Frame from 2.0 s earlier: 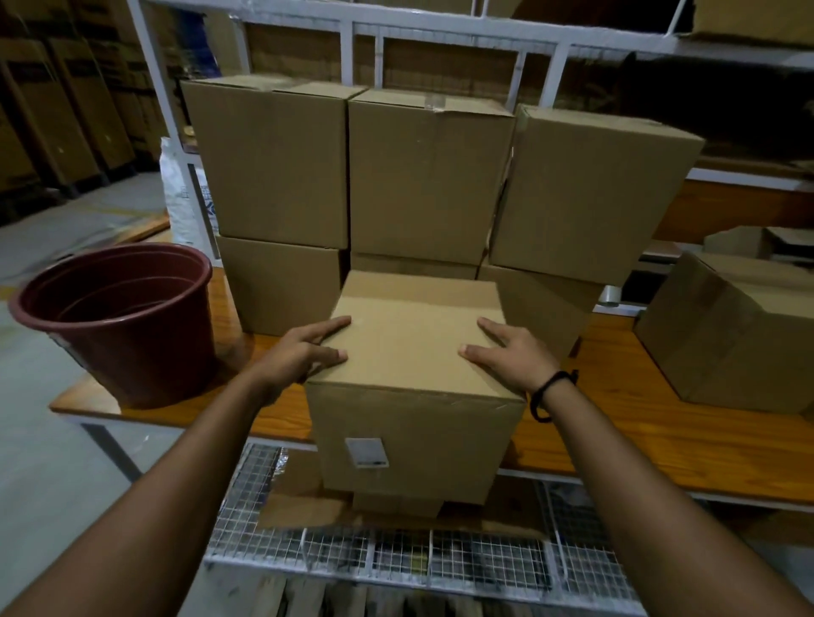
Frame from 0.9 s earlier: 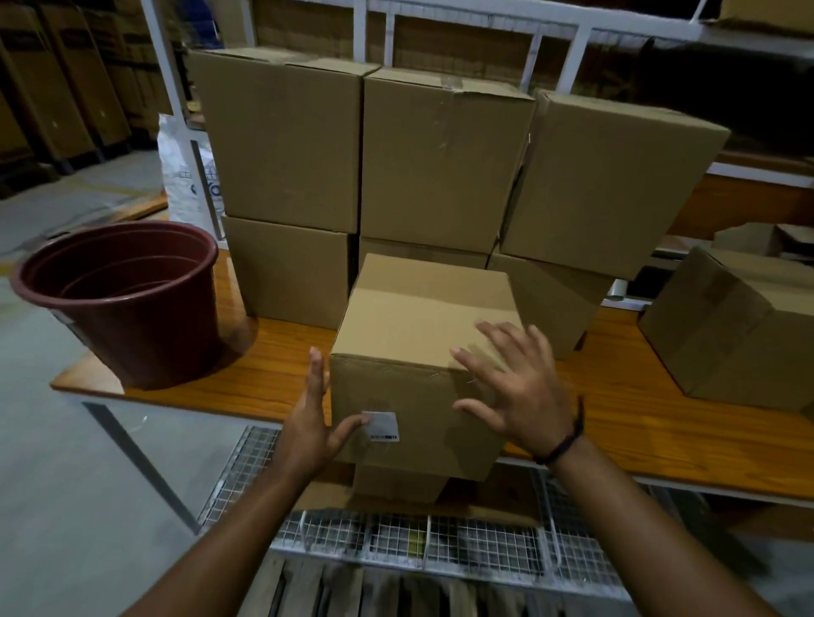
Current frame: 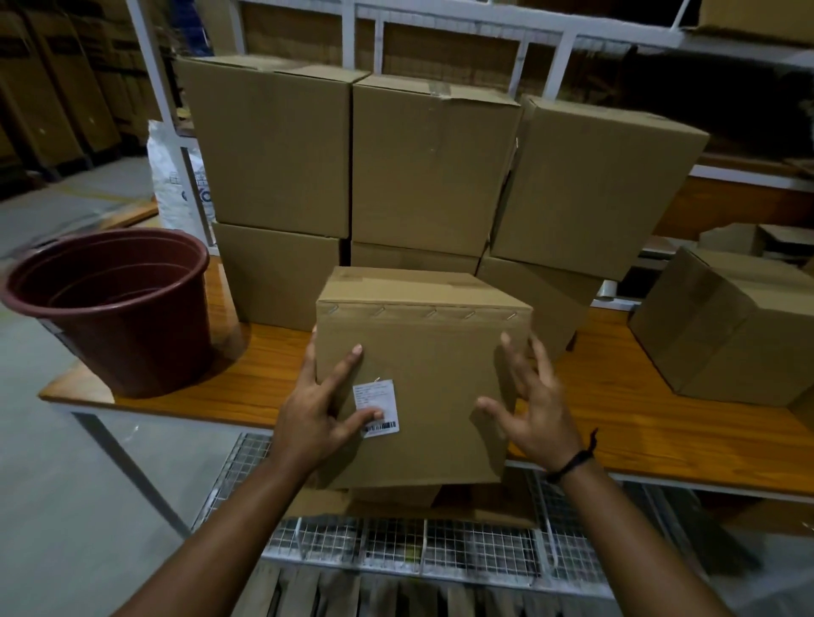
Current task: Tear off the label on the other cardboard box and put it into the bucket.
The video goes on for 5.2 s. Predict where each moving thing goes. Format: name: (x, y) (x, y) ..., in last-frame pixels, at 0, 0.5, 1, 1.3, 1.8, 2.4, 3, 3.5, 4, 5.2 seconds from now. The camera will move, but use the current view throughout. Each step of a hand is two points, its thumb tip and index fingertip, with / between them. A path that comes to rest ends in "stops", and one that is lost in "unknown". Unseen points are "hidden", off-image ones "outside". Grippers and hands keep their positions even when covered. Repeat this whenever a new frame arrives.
plain brown cardboard box: (420, 379) (432, 348) (423, 372) (424, 370) (420, 377) stops
white barcode label with clear tape: (376, 408) (388, 342) (390, 319) stops
left hand: (382, 415)/(355, 341) (384, 352)/(359, 297) (377, 317)/(366, 287) (366, 331)/(355, 291) stops
right hand: (477, 401)/(504, 333) (485, 371)/(501, 306) (469, 338)/(477, 305) (434, 327)/(440, 304) (399, 325)/(400, 308) (398, 323)/(399, 311) (394, 323)/(375, 292) (396, 323)/(371, 301) (395, 318)/(380, 300) (405, 326)/(414, 324)

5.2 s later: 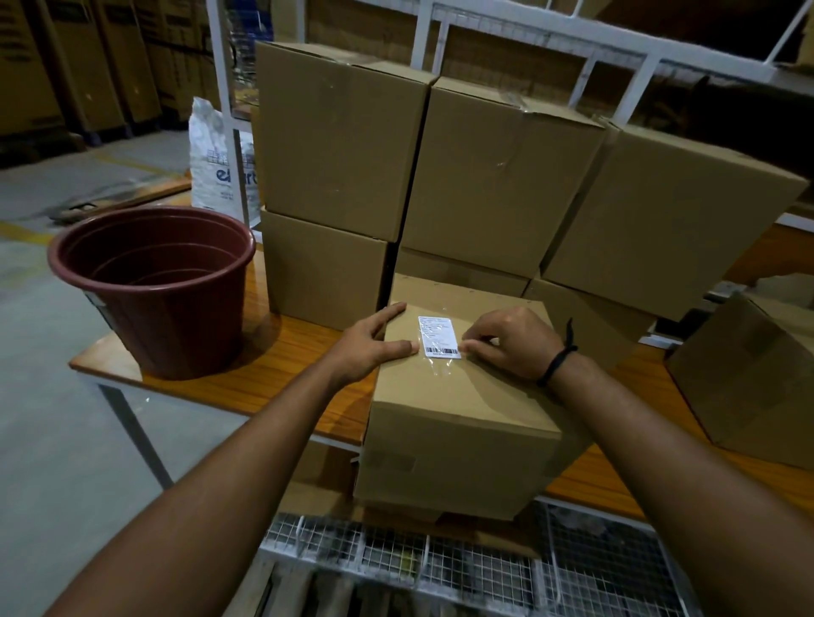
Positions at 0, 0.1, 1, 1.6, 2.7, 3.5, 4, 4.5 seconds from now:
right hand: (461, 344)/(467, 342) (457, 351)/(466, 344) (459, 352)/(426, 353) (487, 347)/(463, 357) (472, 322)/(453, 324) (477, 321)/(455, 328) (444, 324)/(458, 323) (445, 310)/(418, 314)

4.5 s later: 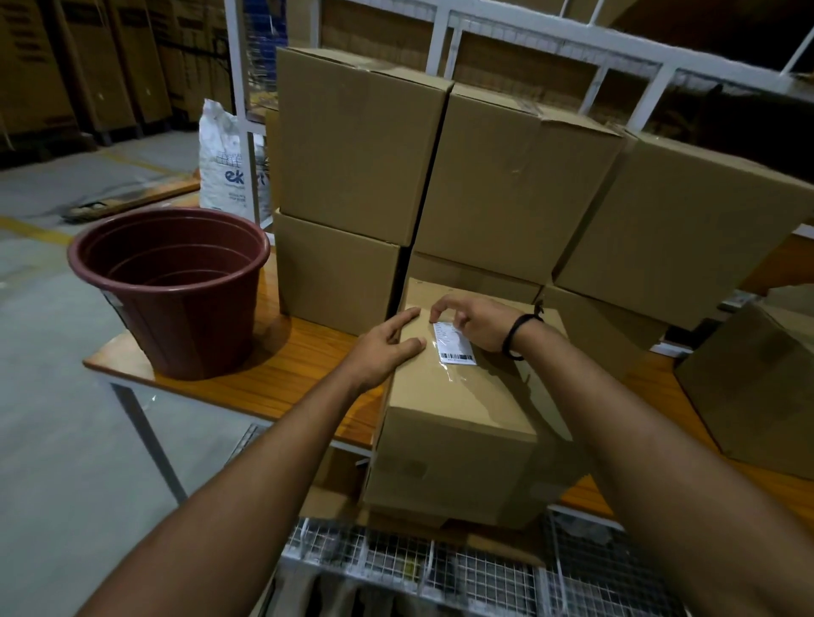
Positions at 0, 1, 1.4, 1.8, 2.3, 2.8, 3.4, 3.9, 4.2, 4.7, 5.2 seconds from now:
white barcode label with clear tape: (453, 343) (453, 343) (460, 344) (460, 347) (461, 347) (466, 345) (506, 304) (361, 310) (289, 267) (195, 258) (158, 238)
left hand: (422, 339)/(417, 304) (424, 338)/(417, 304) (422, 339)/(417, 305) (423, 340)/(419, 307) (424, 338)/(419, 306) (423, 338)/(420, 305) (428, 336)/(415, 306) (358, 304)/(351, 314) (261, 257)/(264, 256) (180, 286)/(182, 279) (141, 244)/(124, 228)
right hand: (459, 315)/(432, 319) (447, 312)/(430, 318) (470, 307)/(441, 319) (456, 331)/(441, 321) (460, 331)/(436, 317) (470, 351)/(460, 318) (508, 305)/(520, 290) (394, 311)/(402, 306) (309, 273)/(317, 258) (193, 262)/(210, 248) (182, 249)/(183, 232)

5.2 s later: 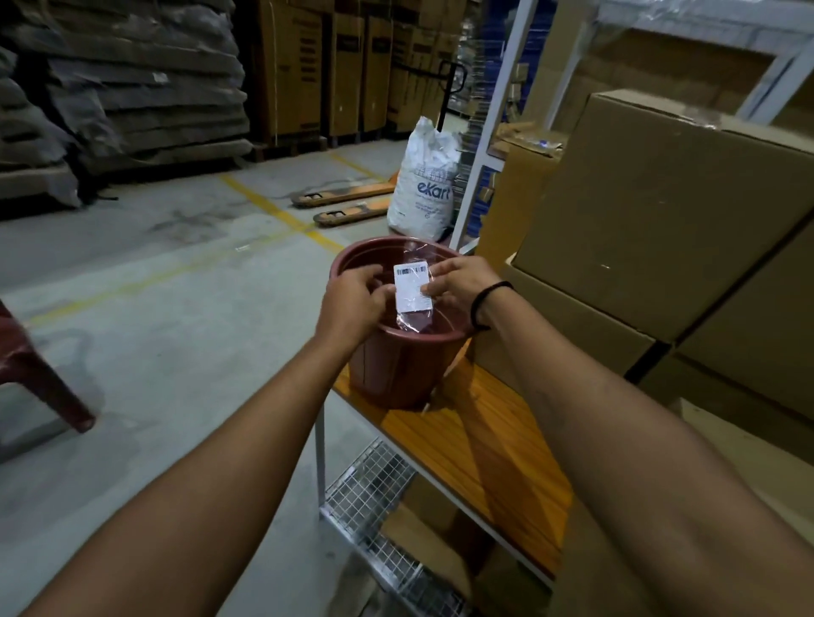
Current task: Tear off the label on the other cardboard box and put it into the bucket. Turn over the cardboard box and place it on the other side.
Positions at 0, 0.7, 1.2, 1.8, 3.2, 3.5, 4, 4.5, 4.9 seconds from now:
plain brown cardboard box: (706, 522) (706, 522) (706, 522) (706, 522) (706, 522) outside outside outside outside
white barcode label with clear tape: (412, 286) (421, 311) hidden hidden hidden hidden hidden hidden hidden
left hand: (393, 287)/(380, 266) (408, 297)/(399, 232) (408, 310)/(387, 329) (639, 468)/(613, 414) (759, 557)/(727, 460) (774, 564)/(737, 467) outside outside/(751, 591) outside
right hand: (424, 297)/(428, 279) (418, 277)/(408, 271) (431, 287)/(434, 286) (746, 452)/(735, 420) outside/(794, 565) outside outside outside outside

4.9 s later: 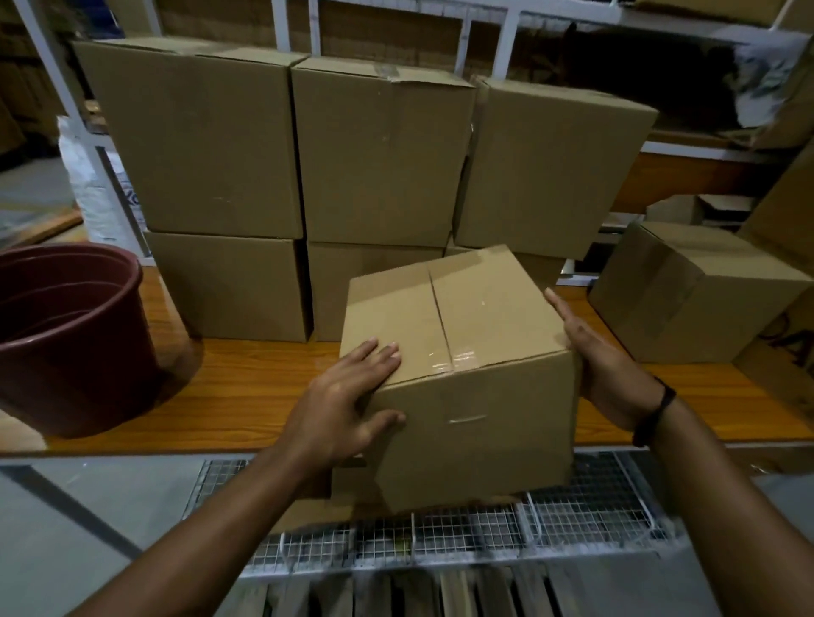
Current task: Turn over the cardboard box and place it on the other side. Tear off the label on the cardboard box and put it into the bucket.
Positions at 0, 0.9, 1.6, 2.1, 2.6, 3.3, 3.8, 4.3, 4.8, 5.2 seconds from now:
plain brown cardboard box: (458, 379) (439, 386) (666, 437) (776, 416) (764, 374) (785, 370) (773, 374) stops
plain brown cardboard box: (549, 169) (549, 169) (549, 169) (549, 169) (549, 169) (549, 169) (549, 169) (537, 170) (588, 164) (645, 201)
left hand: (398, 419)/(393, 346) (405, 340)/(391, 301) (655, 384)/(624, 335) (785, 365)/(745, 335) (786, 334)/(750, 311) outside/(758, 302) (621, 260)/(586, 223) (528, 159)/(542, 79) (570, 157)/(583, 78) (620, 214)/(629, 131)
right hand: (567, 330)/(550, 287) (494, 343)/(502, 306) (781, 423)/(780, 385) outside outside outside (694, 258)/(693, 215) (595, 153)/(630, 95) (662, 160)/(702, 107) (745, 216)/(798, 149)

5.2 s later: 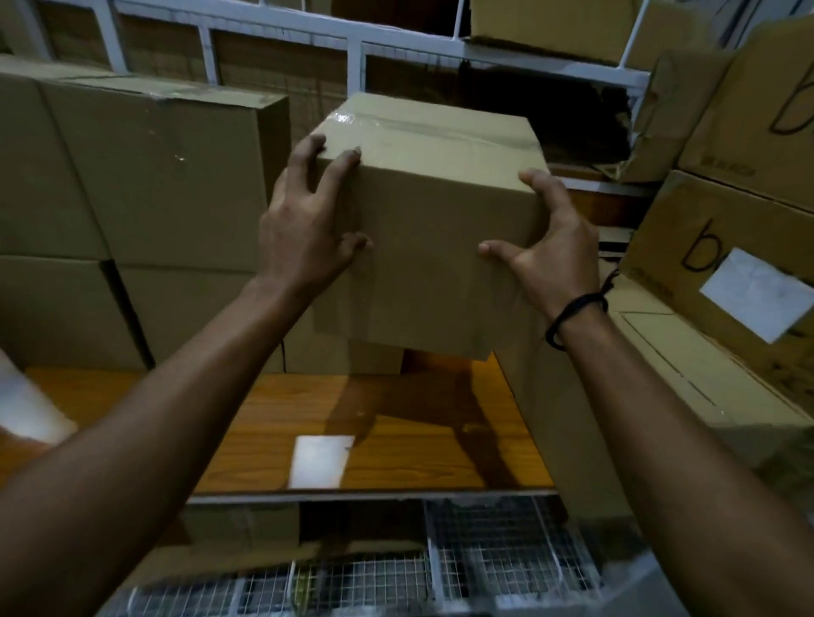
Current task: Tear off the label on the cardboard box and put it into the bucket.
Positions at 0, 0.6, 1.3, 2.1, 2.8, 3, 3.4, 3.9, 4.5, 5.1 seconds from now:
plain brown cardboard box: (426, 226) (282, 342) (166, 392) (168, 392) (108, 400) (103, 402) (88, 404) (30, 370) (84, 365) (59, 393)
left hand: (368, 238)/(346, 150) (177, 419)/(115, 340) (50, 451)/(27, 386) (57, 346)/(73, 308) outside/(9, 316) outside/(4, 317) outside outside (62, 314)/(82, 267) (111, 365)/(139, 359)
right hand: (485, 244)/(525, 174) (327, 419)/(363, 336) (180, 444)/(211, 378) (184, 342)/(227, 310) (129, 355)/(181, 321) (135, 355)/(175, 326) (131, 376)/(169, 337) (140, 380)/(164, 346) (121, 268)/(181, 260) (193, 365)/(201, 333)

